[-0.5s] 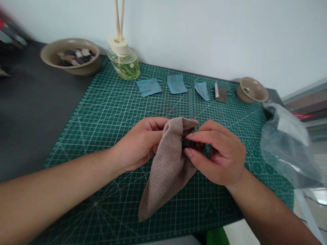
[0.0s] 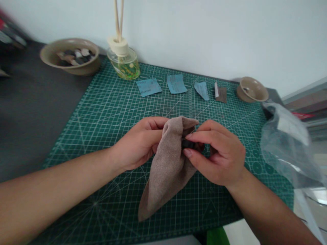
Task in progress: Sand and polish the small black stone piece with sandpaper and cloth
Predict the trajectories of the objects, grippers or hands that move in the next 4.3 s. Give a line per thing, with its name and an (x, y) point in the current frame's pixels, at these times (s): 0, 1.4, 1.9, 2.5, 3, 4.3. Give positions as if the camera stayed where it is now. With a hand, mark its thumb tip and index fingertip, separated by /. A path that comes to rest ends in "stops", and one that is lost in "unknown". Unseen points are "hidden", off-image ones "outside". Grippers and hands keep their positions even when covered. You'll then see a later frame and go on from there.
brown polishing cloth: (168, 165) (168, 164) (169, 170) (171, 176) (170, 177) hidden
small black stone: (187, 144) (187, 145) (189, 147) hidden hidden (218, 135)
left hand: (179, 140)/(181, 137) (179, 139)/(183, 135) (181, 146)/(183, 143) (187, 154)/(185, 154) (187, 158)/(186, 155) unknown
right hand: (186, 149)/(186, 144) (187, 150)/(184, 145) (186, 149)/(183, 146) (184, 152)/(186, 157) (186, 153)/(187, 156) (215, 142)/(221, 135)

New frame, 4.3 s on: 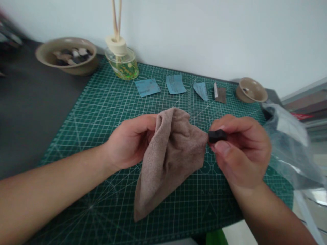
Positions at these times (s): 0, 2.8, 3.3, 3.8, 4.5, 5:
brown polishing cloth: hidden (166, 156) (165, 158) (165, 161) (165, 173) (162, 173)
small black stone: (217, 136) (220, 138) (201, 142) (198, 141) (193, 148) (189, 153)
right hand: (214, 143)/(221, 136) (233, 142)/(225, 137) (206, 138)/(201, 134) (202, 137)/(200, 134) (188, 156)/(193, 146) (193, 154)/(197, 146)

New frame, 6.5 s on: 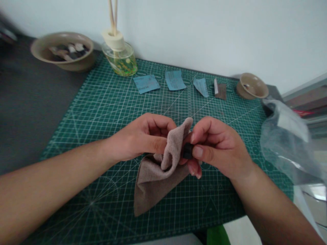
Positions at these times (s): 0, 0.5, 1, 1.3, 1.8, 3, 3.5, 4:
right hand: (193, 152)/(197, 144) (191, 159)/(189, 145) (190, 160)/(187, 146) (190, 161)/(187, 147) (191, 162)/(187, 147) (190, 163)/(187, 147) (190, 162)/(187, 149) (190, 165)/(187, 149)

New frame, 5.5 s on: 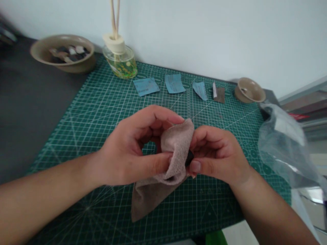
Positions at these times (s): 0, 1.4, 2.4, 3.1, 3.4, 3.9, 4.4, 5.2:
brown polishing cloth: (170, 171) (166, 182) (160, 185) (161, 185) (161, 185) (161, 186) (163, 187) (170, 187)
small black stone: (190, 159) (187, 157) (189, 178) stops
left hand: (179, 162)/(183, 127) (179, 161)/(165, 174) (160, 171)/(169, 180) (160, 171)/(168, 182) (161, 170)/(168, 182) (162, 171)/(167, 180) (163, 173)/(169, 183) (171, 190)/(168, 184)
right hand: (189, 175)/(191, 151) (185, 172)/(186, 156) (196, 189)/(192, 169) (195, 197)/(194, 173) (194, 198)/(192, 174) (193, 205)/(189, 173) (197, 207)/(189, 173) (192, 207)/(188, 173)

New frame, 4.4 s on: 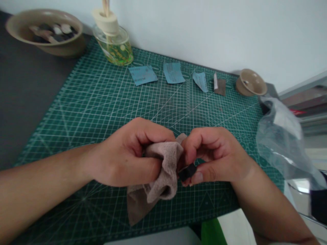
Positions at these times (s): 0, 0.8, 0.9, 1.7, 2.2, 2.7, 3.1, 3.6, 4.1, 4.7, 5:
brown polishing cloth: (161, 178) (168, 178) (170, 180) (168, 180) (168, 180) (165, 181) stops
small black stone: (188, 172) (188, 171) (188, 171) (185, 169) (185, 170) (184, 174) (185, 178) stops
left hand: (162, 165)/(167, 175) (170, 181)/(166, 175) (170, 181)/(165, 175) (167, 175)/(162, 181) (170, 174)/(160, 184) (164, 172)/(168, 181) (166, 175)/(168, 183) (166, 175)/(167, 184) (166, 177)/(167, 184) (170, 179)/(164, 181) (170, 181)/(162, 182)
right hand: (196, 198)/(189, 164) (191, 198)/(188, 165) (190, 198)/(188, 166) (189, 199)/(186, 165) (188, 194)/(186, 166) (188, 190)/(186, 168) (190, 190)/(186, 169) (190, 189)/(186, 168) (190, 191)/(186, 168) (189, 190)/(185, 168) (187, 188)/(185, 168)

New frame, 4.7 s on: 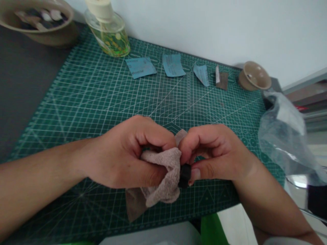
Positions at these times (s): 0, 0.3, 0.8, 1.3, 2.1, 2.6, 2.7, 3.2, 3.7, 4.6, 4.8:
brown polishing cloth: (166, 179) (165, 179) (167, 180) (170, 180) (162, 174) (161, 178) (160, 179) (159, 180) (159, 181) (154, 179) (156, 169)
small black stone: (184, 175) (184, 175) (185, 174) (185, 171) (207, 121) (277, 75) (272, 75) hidden hidden hidden hidden
left hand: (169, 175)/(163, 178) (169, 178)/(161, 179) (168, 178)/(161, 179) (164, 177)/(157, 176) (169, 153)/(159, 162) (169, 159)/(159, 165) (169, 159)/(159, 165) (171, 160)/(160, 166) (169, 161)/(158, 166) (164, 149)/(164, 157) (164, 142)/(179, 145)
right hand: (189, 188)/(185, 164) (187, 185)/(185, 164) (187, 185)/(185, 164) (185, 182)/(183, 165) (208, 119)/(209, 113) (280, 75)/(284, 75) (277, 76)/(281, 76) (280, 75)/(282, 76) (278, 72)/(278, 75) (181, 101)/(185, 101) (174, 65)/(178, 80)

